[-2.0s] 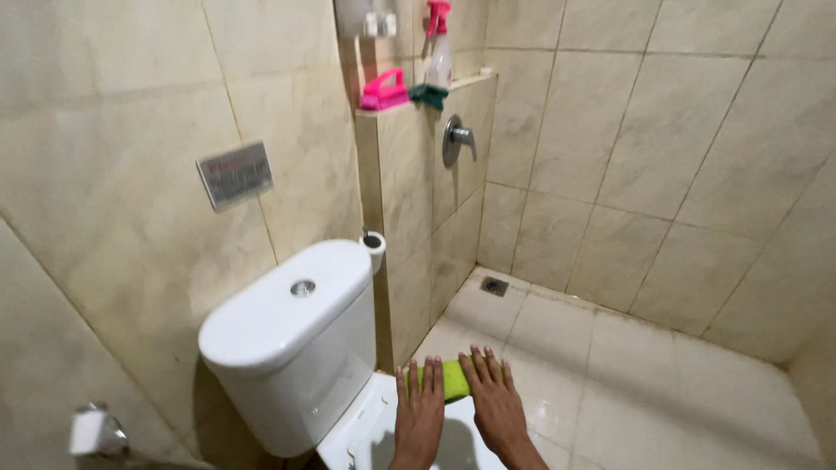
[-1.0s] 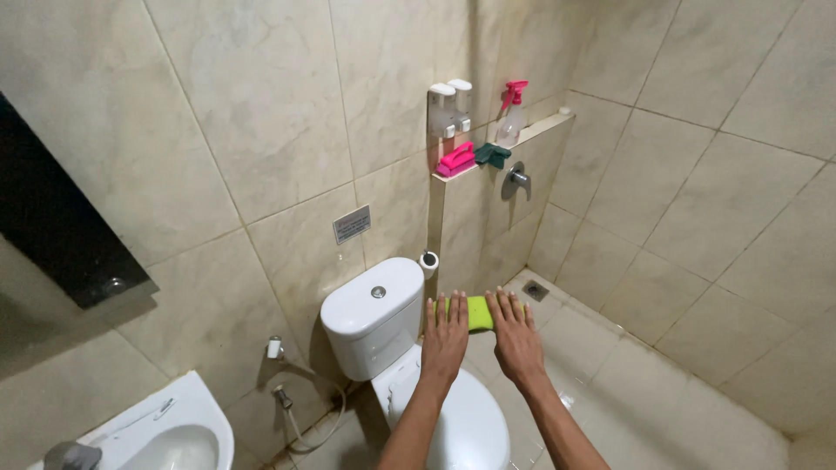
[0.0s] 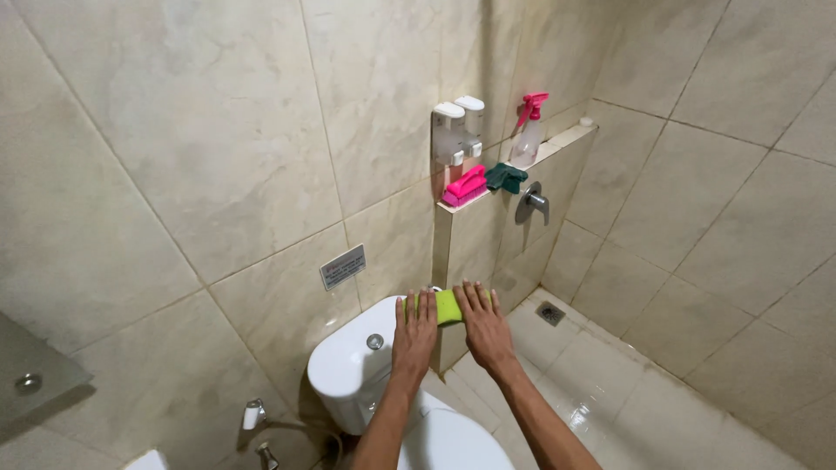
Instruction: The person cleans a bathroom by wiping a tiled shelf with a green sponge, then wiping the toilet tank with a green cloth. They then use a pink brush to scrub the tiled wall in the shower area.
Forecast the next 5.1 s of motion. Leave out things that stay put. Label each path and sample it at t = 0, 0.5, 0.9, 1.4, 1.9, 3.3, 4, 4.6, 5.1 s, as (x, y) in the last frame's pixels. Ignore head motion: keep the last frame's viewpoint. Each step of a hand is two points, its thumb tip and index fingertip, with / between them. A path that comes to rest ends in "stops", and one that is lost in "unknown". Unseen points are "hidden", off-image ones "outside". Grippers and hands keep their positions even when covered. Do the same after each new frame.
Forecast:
lime green sponge: (447, 307) (561, 257) (628, 210) (629, 177) (610, 125) (603, 69) (598, 61) (584, 74) (587, 76)
left hand: (427, 325)/(430, 290) (509, 285)/(507, 256) (562, 248)/(563, 219) (566, 219)/(568, 196) (559, 175)/(559, 151) (537, 139)/(530, 121) (533, 135)/(532, 116) (526, 145)/(523, 127) (526, 147)/(524, 128)
right hand: (476, 319)/(458, 285) (554, 279)/(536, 249) (610, 241)/(588, 212) (611, 211)/(595, 186) (593, 167)/(577, 144) (555, 125)/(540, 110) (546, 121)/(536, 106) (543, 132)/(528, 119) (543, 132)/(529, 120)

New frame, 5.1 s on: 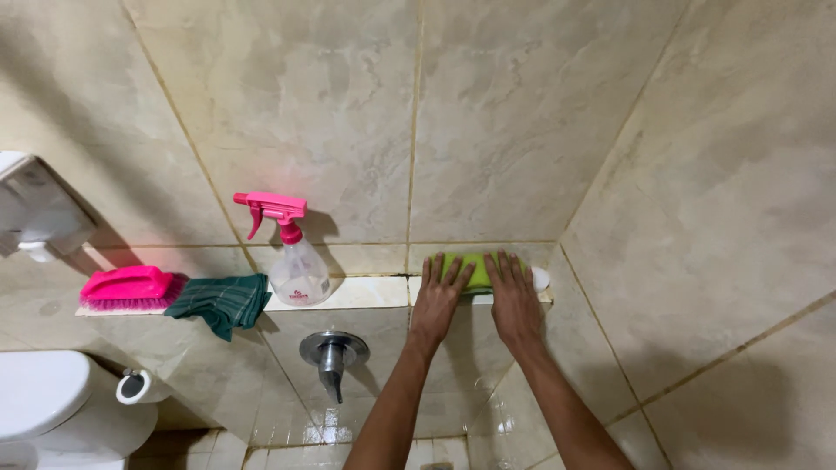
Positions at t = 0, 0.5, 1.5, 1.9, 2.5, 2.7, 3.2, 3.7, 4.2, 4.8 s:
lime green sponge: (477, 273) (471, 281) (472, 283) (505, 288) stops
clear spray bottle with pink trigger: (297, 258) (297, 258) (297, 258) (297, 258) (297, 258) (297, 258) (327, 279) (354, 269) (394, 256) (414, 253)
left hand: (451, 292)/(471, 260) (440, 307)/(454, 266) (440, 301)/(444, 262) (414, 276)/(404, 243) (361, 276)/(343, 244) (359, 276)/(342, 242) (366, 284)/(359, 249) (385, 285)/(378, 245) (399, 288)/(400, 243) (407, 292)/(408, 248)
right hand: (505, 291)/(490, 254) (504, 299)/(487, 264) (505, 296)/(491, 262) (444, 279)/(458, 234) (392, 277)/(400, 233) (388, 273)/(398, 229) (387, 282)/(403, 235) (404, 276)/(420, 233) (428, 274)/(442, 230) (433, 275)/(447, 234)

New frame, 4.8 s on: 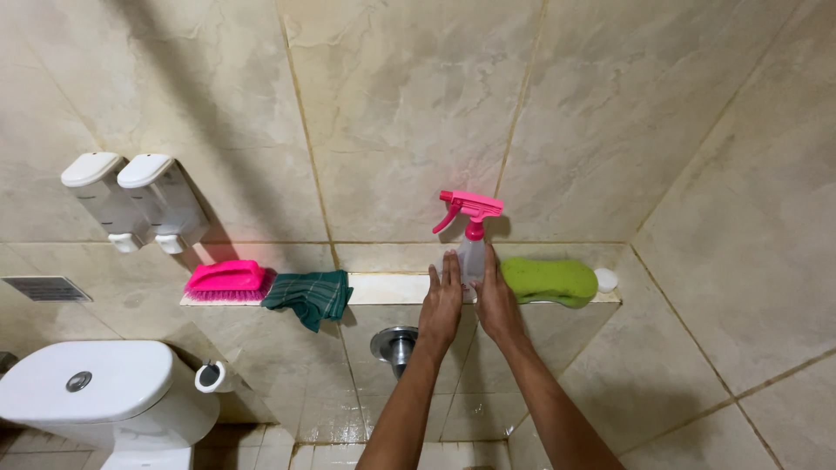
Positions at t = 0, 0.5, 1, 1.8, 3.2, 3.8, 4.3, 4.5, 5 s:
clear spray bottle with pink trigger: (473, 252) (474, 250) (478, 252) (473, 270) stops
pink scrub brush: (229, 281) (229, 281) (229, 281) (229, 281) (229, 281) (163, 309) (166, 312) (165, 311) (233, 292)
left hand: (447, 298)/(449, 254) (444, 296)/(445, 251) (447, 295)/(449, 252) (434, 295)/(418, 259) (291, 288)/(287, 251) (279, 297)/(275, 267) (270, 301)/(270, 276) (268, 298)/(270, 266) (316, 270)/(316, 239)
right hand: (475, 282)/(491, 241) (470, 280)/(489, 241) (470, 282)/(494, 239) (446, 292)/(469, 249) (307, 288)/(315, 249) (321, 290)/(304, 259) (304, 291)/(291, 268) (312, 289)/(292, 262) (360, 271)/(338, 236)

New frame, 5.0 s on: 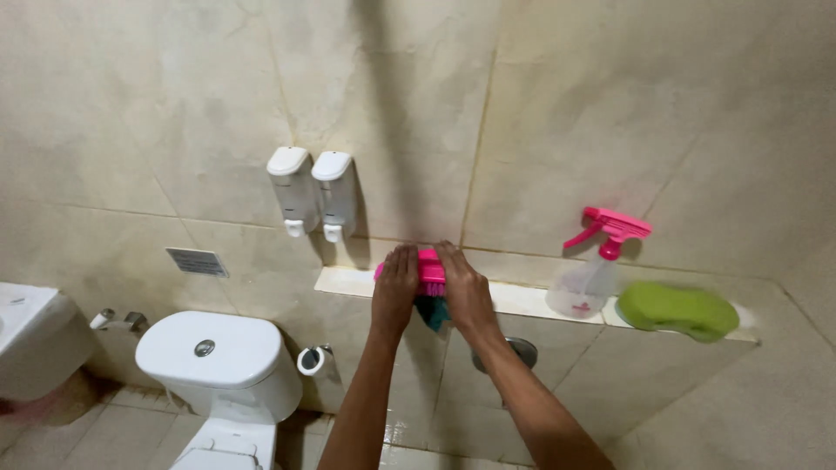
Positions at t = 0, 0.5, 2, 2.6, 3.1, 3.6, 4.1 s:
pink scrub brush: (425, 272) (493, 275) (505, 280) (502, 283) (516, 294) stops
dark green checked cloth: (435, 308) (435, 308) (435, 308) (435, 308) (467, 294) (442, 304) (403, 292)
left hand: (408, 275)/(411, 246) (467, 274)/(472, 246) (477, 287)/(488, 258) (473, 290)/(480, 258) (434, 324)/(443, 264) (413, 319)/(429, 288) (379, 313)/(400, 280)
right hand: (458, 277)/(440, 242) (518, 274)/(507, 245) (530, 284)/(518, 258) (524, 297)/(517, 259) (463, 306)/(468, 269) (459, 326)/(449, 286) (430, 316)/(419, 281)

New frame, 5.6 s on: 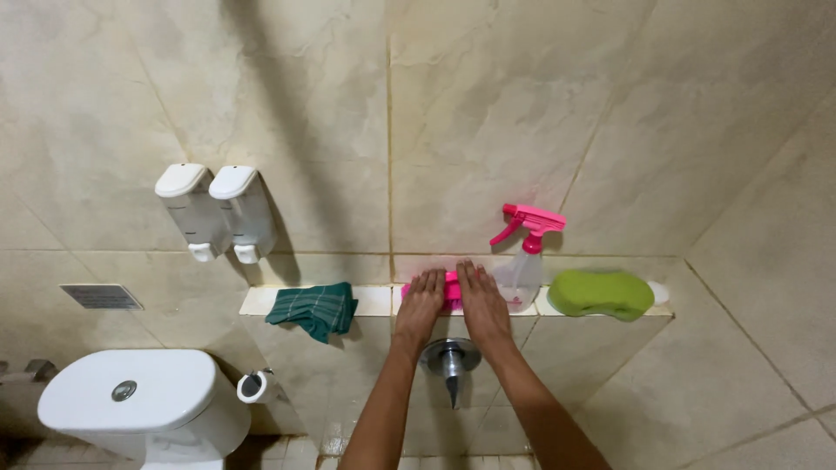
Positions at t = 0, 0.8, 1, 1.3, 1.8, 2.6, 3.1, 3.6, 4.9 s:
lime green sponge: (601, 294) (601, 294) (601, 294) (601, 294) (601, 294) (601, 294) (601, 294) (601, 294) (543, 271)
clear spray bottle with pink trigger: (525, 265) (525, 265) (525, 265) (525, 265) (510, 259) (512, 264) (517, 264) (465, 271) (465, 271)
pink scrub brush: (448, 291) (466, 288) (460, 288) (380, 294) stops
left hand: (432, 298)/(440, 269) (445, 291)/(451, 261) (455, 289)/(461, 259) (460, 289)/(466, 259) (472, 291)/(474, 256) (470, 302)/(474, 271) (471, 310)/(486, 273) (493, 303)/(497, 272) (480, 304)/(487, 268)
right hand: (470, 295)/(464, 263) (489, 300)/(478, 260) (488, 296)/(480, 257) (496, 297)/(482, 257) (507, 298)/(526, 254) (503, 310)/(523, 267) (509, 309)/(522, 266) (521, 295)/(535, 257) (534, 303)/(546, 265)

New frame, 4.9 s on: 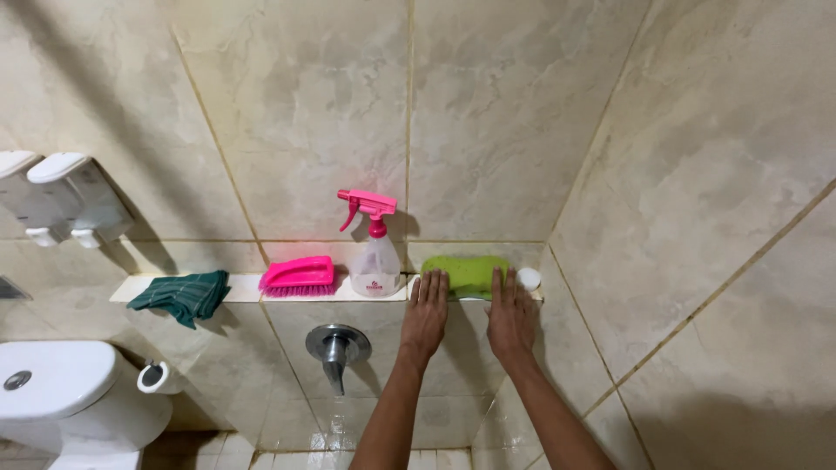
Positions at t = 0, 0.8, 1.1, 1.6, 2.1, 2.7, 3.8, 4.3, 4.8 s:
lime green sponge: (466, 275) (429, 328) (429, 328) (429, 328) (429, 328) (429, 328) hidden hidden hidden
dark green checked cloth: (183, 295) (183, 295) (183, 295) (183, 295) (191, 316) (151, 332) outside (20, 404) (83, 387)
left hand: (435, 308)/(441, 272) (321, 322)/(308, 287) (245, 346)/(225, 314) (210, 341)/(203, 302) (242, 322)/(238, 284) (204, 329)/(207, 300) (72, 401)/(70, 373) (120, 410)/(116, 378) (176, 404)/(159, 370)
right hand: (488, 308)/(499, 269) (336, 325)/(343, 285) (267, 339)/(272, 296) (236, 338)/(241, 292) (239, 332)/(242, 289) (220, 335)/(201, 305) (102, 397)/(74, 370) (130, 407)/(121, 373) (172, 411)/(174, 365)

